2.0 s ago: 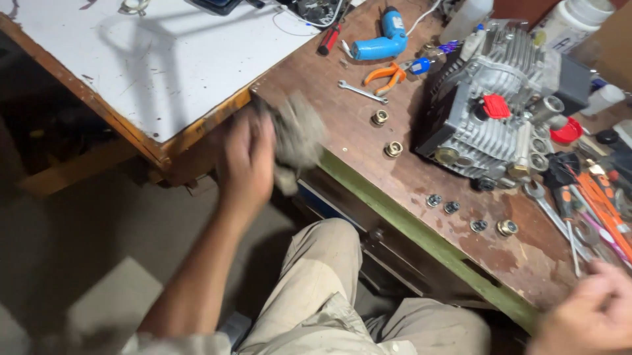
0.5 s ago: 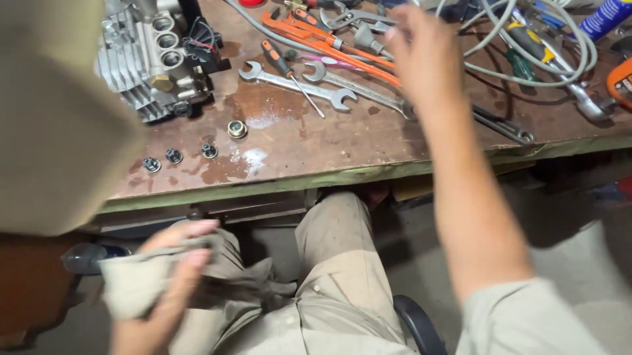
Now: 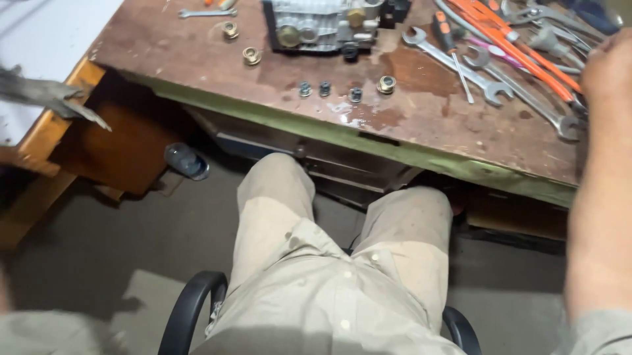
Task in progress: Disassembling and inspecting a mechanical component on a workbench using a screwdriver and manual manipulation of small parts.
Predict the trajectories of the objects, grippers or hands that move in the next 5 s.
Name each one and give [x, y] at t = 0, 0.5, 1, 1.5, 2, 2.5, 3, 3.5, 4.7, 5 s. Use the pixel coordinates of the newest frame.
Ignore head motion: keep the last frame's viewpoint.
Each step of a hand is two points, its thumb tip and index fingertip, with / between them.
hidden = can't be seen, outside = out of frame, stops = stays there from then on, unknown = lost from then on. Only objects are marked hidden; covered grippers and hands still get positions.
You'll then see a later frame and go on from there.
gray cloth rag: [39, 94] [24, 106] stops
flat metal blade tool: hidden hidden [315, 121] [305, 115] [303, 113] [303, 112] [306, 112] [307, 111] [308, 105] [307, 100]
small black check valve: [304, 90] [301, 85] [291, 103] [291, 102] [293, 101] stops
left hand: [45, 34]/[10, 19] [307, 89]/[290, 91] [292, 111]/[286, 104] [292, 108]/[288, 102] [292, 107]/[288, 101] [294, 106]/[287, 101] [293, 107]/[288, 103] [291, 109]/[284, 103] [293, 109]/[286, 104] [296, 106]/[288, 101]
right hand: [604, 45]/[603, 45] [589, 86]/[598, 71] [318, 128]/[318, 109] [314, 118]/[307, 104] [316, 117]/[308, 104] [317, 116]/[308, 105] [318, 117]/[307, 103] [315, 116]/[309, 109] [317, 112]/[316, 103] [314, 106]/[312, 98]

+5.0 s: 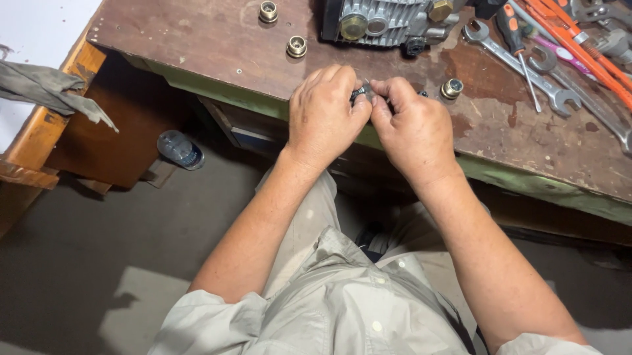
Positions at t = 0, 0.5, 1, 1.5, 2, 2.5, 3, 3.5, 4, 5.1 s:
flat metal blade tool: [371, 93] [371, 102] [371, 98] [371, 101] [370, 106] [368, 106] [367, 97] [416, 98] [486, 103] [488, 109]
small black check valve: [359, 92] [356, 92] [358, 93] [357, 93] [355, 92] [354, 91] [353, 92] [360, 100] stops
left hand: [359, 100]/[351, 94] [356, 101]/[345, 98] [357, 101]/[348, 96] [356, 100]/[343, 98] [354, 100]/[342, 97] [352, 100]/[340, 98] [351, 99]/[341, 97] [359, 109]/[356, 96] [357, 114]/[355, 104] [355, 112]/[357, 100]
right hand: [380, 101]/[377, 91] [381, 114]/[376, 105] [378, 108]/[380, 106] [373, 105]/[385, 105] [380, 97]/[394, 95] [376, 102]/[392, 101] [379, 98]/[375, 100] [413, 106]/[407, 96] [481, 112]/[487, 92] [489, 111]/[492, 93]

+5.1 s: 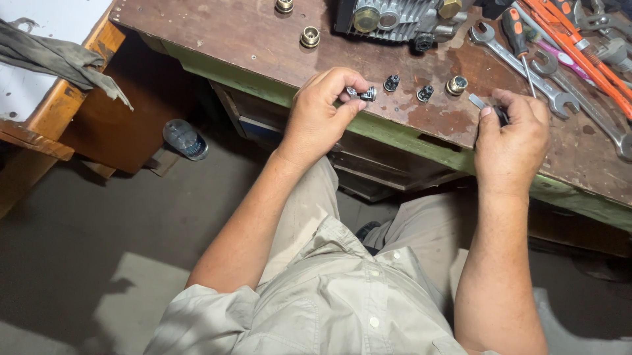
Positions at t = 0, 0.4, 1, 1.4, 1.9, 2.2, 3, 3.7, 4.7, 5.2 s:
flat metal blade tool: [489, 109] [498, 122] stops
orange and black screwdriver: [520, 49] [520, 49] [520, 49] [520, 49] [519, 61] [496, 99] [413, 231] [411, 226] [410, 242] [394, 284]
small black check valve: [365, 95] [367, 170] [356, 237] [347, 235] [333, 222] [334, 219] [353, 256] [352, 257] [350, 251] [355, 245]
left hand: [362, 104]/[364, 92] [364, 179]/[366, 161] [353, 240]/[362, 228] [342, 238]/[350, 227] [329, 228]/[337, 218] [334, 228]/[345, 213] [354, 269]/[357, 250] [355, 269]/[357, 249] [356, 263]/[359, 246] [355, 254]/[364, 237]
right hand: [490, 112]/[494, 94] [404, 185]/[402, 175] [337, 310]/[367, 308] [350, 287]/[357, 281] [541, 85]/[550, 82] unknown

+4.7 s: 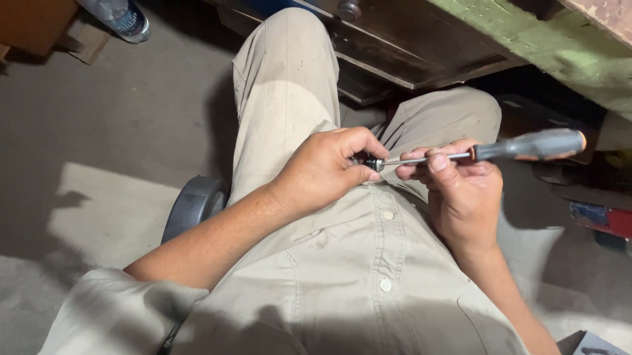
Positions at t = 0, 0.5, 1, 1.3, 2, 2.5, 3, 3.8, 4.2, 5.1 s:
orange and black screwdriver: [489, 152] [478, 213] [470, 213] [473, 206] [475, 195] [549, 192] [578, 198] [571, 191] [573, 186] [606, 227]
small black check valve: [373, 163] [379, 155] [380, 153] [379, 153] [377, 154] [398, 77] outside outside outside hidden
small black check valve: outside outside outside outside outside outside outside outside outside [399, 142]
left hand: [378, 177]/[384, 156] [376, 166]/[388, 144] [377, 164]/[392, 143] [374, 164]/[389, 143] [372, 164]/[386, 143] [400, 81]/[410, 56] outside outside outside [392, 146]/[400, 135]
right hand: [434, 157]/[439, 155] [406, 178]/[414, 176] [411, 175]/[414, 175] [408, 172]/[414, 171] [409, 165]/[412, 169] [443, 166]/[441, 167] [453, 173]/[450, 171] [458, 169]/[454, 169] [456, 169]/[454, 166] [471, 183]/[471, 176]

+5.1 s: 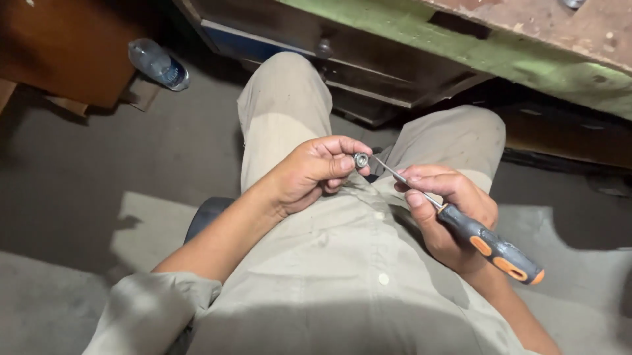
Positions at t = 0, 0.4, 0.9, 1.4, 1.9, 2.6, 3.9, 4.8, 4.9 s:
orange and black screwdriver: [460, 222] [440, 220] [433, 216] [431, 210] [412, 218] [428, 216] [427, 214] [453, 213] [445, 220]
small black check valve: [361, 160] [359, 169] [359, 169] [359, 171] [358, 163] [358, 169] [351, 168] [357, 167] [357, 167]
left hand: [354, 163]/[367, 153] [352, 170]/[366, 165] [353, 170]/[366, 165] [351, 167]/[365, 166] [349, 161]/[368, 168] [348, 166]/[370, 168] [345, 156]/[361, 166] [352, 171]/[365, 159] [353, 171]/[365, 159]
right hand: [412, 193]/[415, 187] [390, 194]/[393, 192] [387, 193]/[394, 193] [384, 186]/[387, 189] [376, 188]/[383, 193] [378, 190]/[379, 192] [379, 191]/[377, 190] [402, 187]/[404, 185] [393, 191]/[397, 188]

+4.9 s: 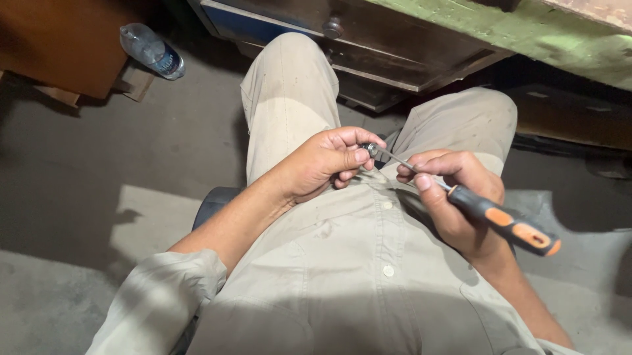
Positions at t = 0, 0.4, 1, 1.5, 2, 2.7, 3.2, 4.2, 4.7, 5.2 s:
orange and black screwdriver: [470, 201] [447, 213] [429, 223] [427, 224] [427, 223] [427, 219] [470, 186] [473, 178] [472, 175] [468, 180]
left hand: [368, 154]/[380, 141] [368, 156]/[375, 144] [370, 156]/[382, 145] [367, 150]/[379, 146] [364, 143]/[378, 144] [361, 140]/[376, 144] [366, 149]/[377, 139] stops
right hand: [414, 173]/[417, 170] [399, 180]/[402, 178] [396, 188]/[399, 186] [395, 188]/[398, 188] [393, 188]/[397, 191] [392, 187]/[395, 187] [420, 171]/[420, 170] [426, 165]/[427, 161] stops

